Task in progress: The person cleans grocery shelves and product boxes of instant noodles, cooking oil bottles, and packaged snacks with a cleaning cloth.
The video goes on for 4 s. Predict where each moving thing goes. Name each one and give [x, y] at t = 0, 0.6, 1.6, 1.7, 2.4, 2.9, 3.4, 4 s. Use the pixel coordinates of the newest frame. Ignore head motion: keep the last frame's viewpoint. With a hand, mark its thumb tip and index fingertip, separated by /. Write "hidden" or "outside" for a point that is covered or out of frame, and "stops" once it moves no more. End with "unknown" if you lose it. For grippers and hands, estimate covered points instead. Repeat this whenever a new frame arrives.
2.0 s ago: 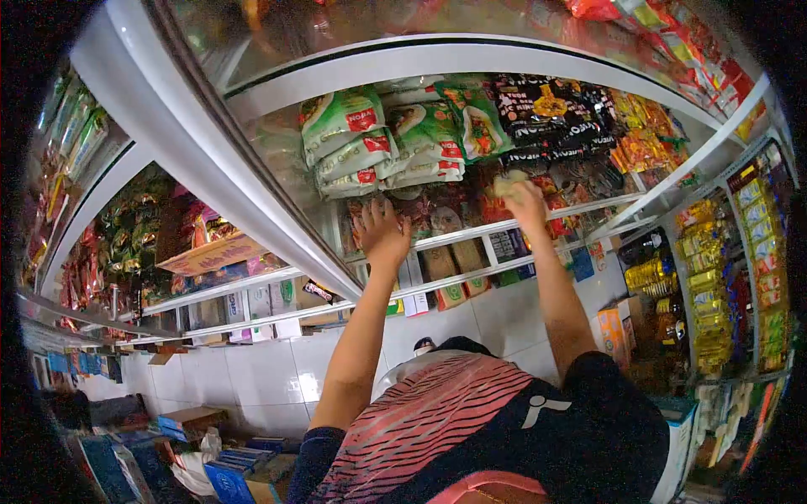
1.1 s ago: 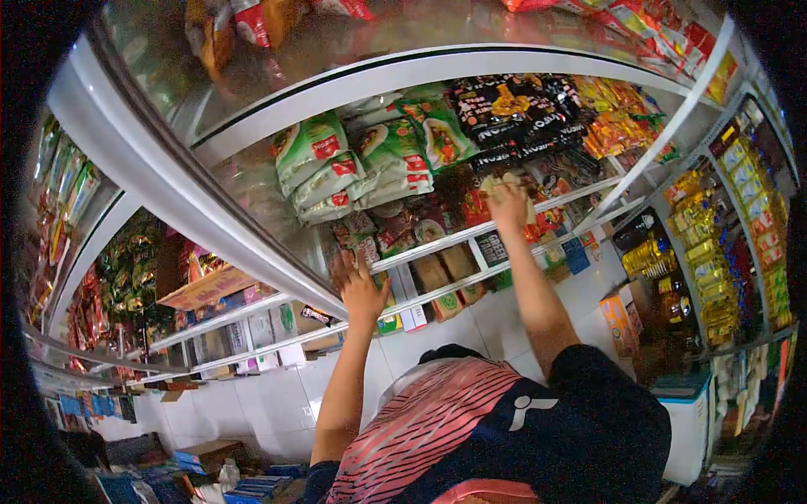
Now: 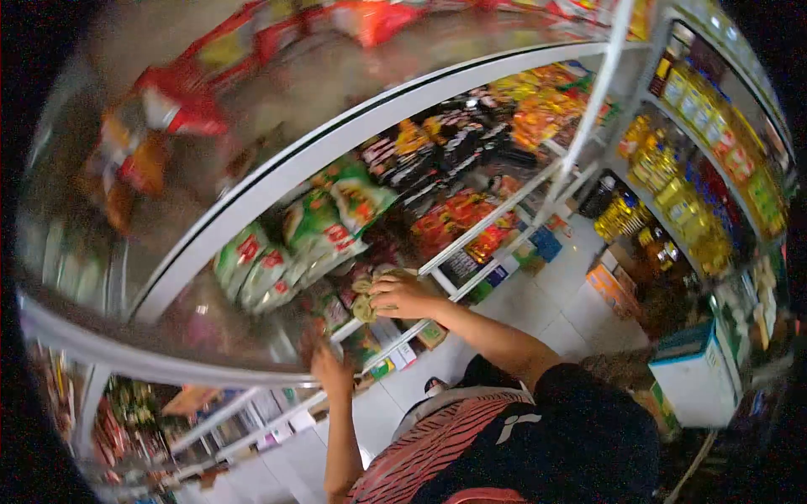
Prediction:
olive-yellow cleaning cloth: [369, 292] [581, 282] [695, 258] [704, 259] [789, 263] [790, 265] [791, 266] hidden
left hand: [346, 355]/[318, 336] [583, 293]/[586, 265] [696, 257]/[699, 253] [704, 257]/[708, 254] unknown
right hand: [383, 314]/[379, 305] [592, 267]/[579, 264] [739, 306]/[744, 311] [739, 307]/[743, 314] [740, 331]/[738, 334] [758, 349]/[756, 351] unknown

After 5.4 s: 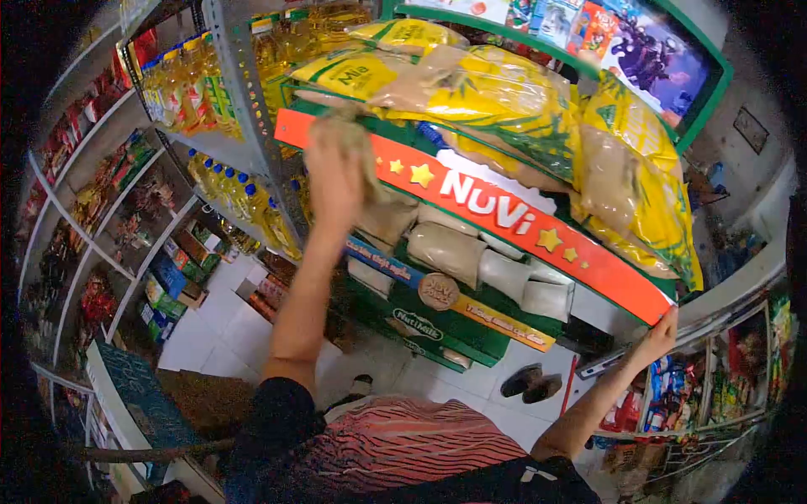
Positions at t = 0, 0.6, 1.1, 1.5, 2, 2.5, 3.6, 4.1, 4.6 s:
olive-yellow cleaning cloth: [343, 146] [545, 229] [618, 272] [357, 156] [300, 191] [353, 283] [401, 278] [435, 284] [527, 342]
left hand: [356, 152]/[337, 129] [561, 271]/[571, 250] [612, 315]/[627, 304] [365, 174]/[364, 143] [303, 208]/[294, 192] [337, 297]/[343, 285] [340, 272]/[337, 249] [360, 272]/[361, 251] [426, 307]/[430, 289]
right hand: [673, 309]/[669, 303] [677, 313]/[662, 304] [677, 312]/[660, 306] [677, 312]/[668, 303] [623, 356]/[630, 343] [348, 287]/[351, 266] [394, 286]/[394, 276] [432, 291]/[432, 278] [513, 337]/[521, 331]

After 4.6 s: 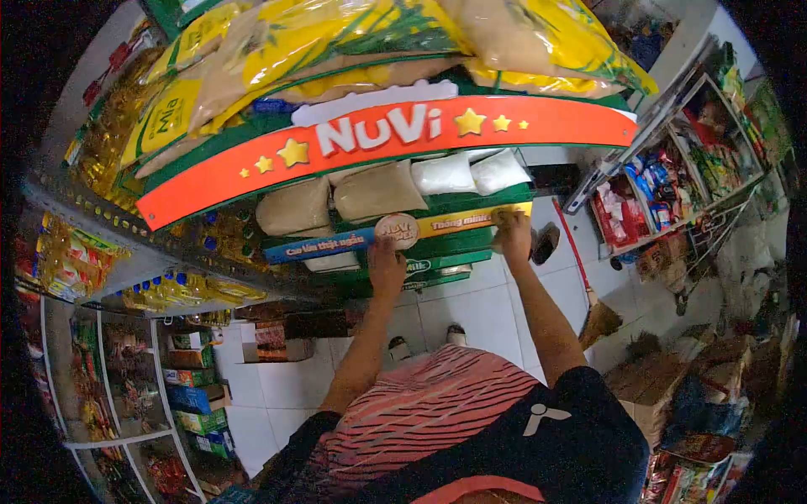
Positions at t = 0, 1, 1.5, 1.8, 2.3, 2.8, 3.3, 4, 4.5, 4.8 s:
olive-yellow cleaning cloth: [507, 222] [473, 279] [285, 363] [243, 440] outside outside outside outside outside outside
left hand: [397, 254]/[387, 236] [401, 330]/[387, 320] [291, 367]/[282, 355] [246, 449]/[235, 446] outside outside outside outside outside outside
right hand: [491, 225]/[494, 215] [471, 273]/[469, 263] [300, 367]/[292, 359] [250, 440]/[236, 428] outside outside outside outside outside outside

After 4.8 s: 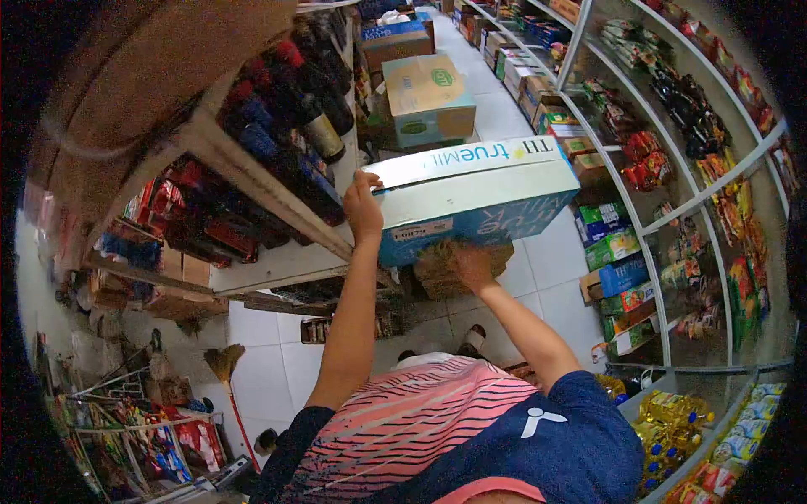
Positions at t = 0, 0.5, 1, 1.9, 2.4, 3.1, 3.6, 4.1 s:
olive-yellow cleaning cloth: [451, 253] [491, 243] [544, 225] [545, 199] [524, 167] [500, 161] [457, 178] [397, 187]
left hand: [356, 171]/[377, 179] [362, 172]/[378, 181] [364, 171]/[378, 184] [376, 164]/[374, 167] [389, 170]/[366, 164] [535, 152]/[511, 150] [528, 149]/[506, 156] [530, 148]/[506, 159]
right hand: [447, 258]/[445, 243] [486, 245]/[499, 230] [550, 216]/[548, 213] [549, 197]/[545, 199] [530, 164]/[524, 169] [511, 159]/[496, 166] [466, 179]/[454, 185] [401, 187]/[392, 198]

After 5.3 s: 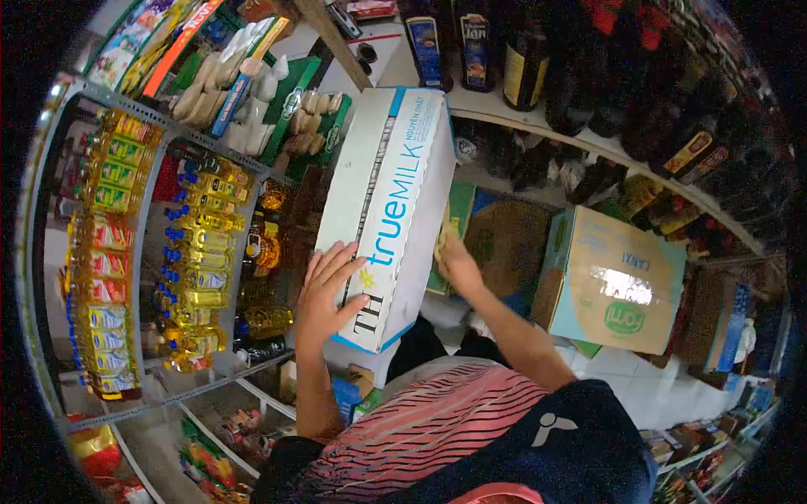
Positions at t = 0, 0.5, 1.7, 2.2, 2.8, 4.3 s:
olive-yellow cleaning cloth: [445, 242] [411, 245] [329, 166] [378, 146] [391, 168] [518, 411]
left hand: [366, 298]/[363, 260] [353, 317]/[329, 260] [320, 180]/[336, 154] [377, 140]/[384, 127] [394, 174]/[392, 158] [512, 395]/[521, 383]
right hand: [444, 262]/[444, 249] [402, 269]/[410, 254] [307, 293]/[311, 272] [316, 291]/[318, 270] [318, 293]/[319, 269] [495, 431]/[518, 415]

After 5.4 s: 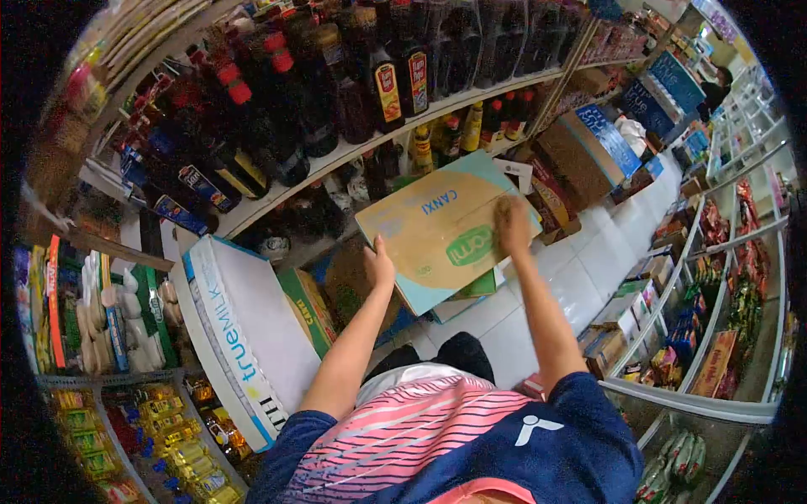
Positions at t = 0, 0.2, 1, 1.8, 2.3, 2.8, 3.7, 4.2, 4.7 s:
olive-yellow cleaning cloth: [504, 214] [488, 215] [416, 282] [440, 265] [411, 279] [470, 241] [440, 251] [476, 210] [476, 178]
left hand: [378, 234]/[366, 243] [379, 234]/[368, 245] [376, 236]/[368, 246] [374, 238]/[360, 246] [373, 238]/[361, 245] [374, 239]/[362, 245] [443, 259]/[428, 237] [487, 212]/[480, 194] [488, 181]/[476, 163]
right hand: [499, 216]/[505, 200] [480, 216]/[486, 202] [419, 284]/[412, 263] [449, 277]/[440, 253] [410, 291]/[405, 265] [462, 248]/[463, 227] [458, 229]/[452, 220] [498, 226]/[511, 211] [505, 204]/[518, 190]

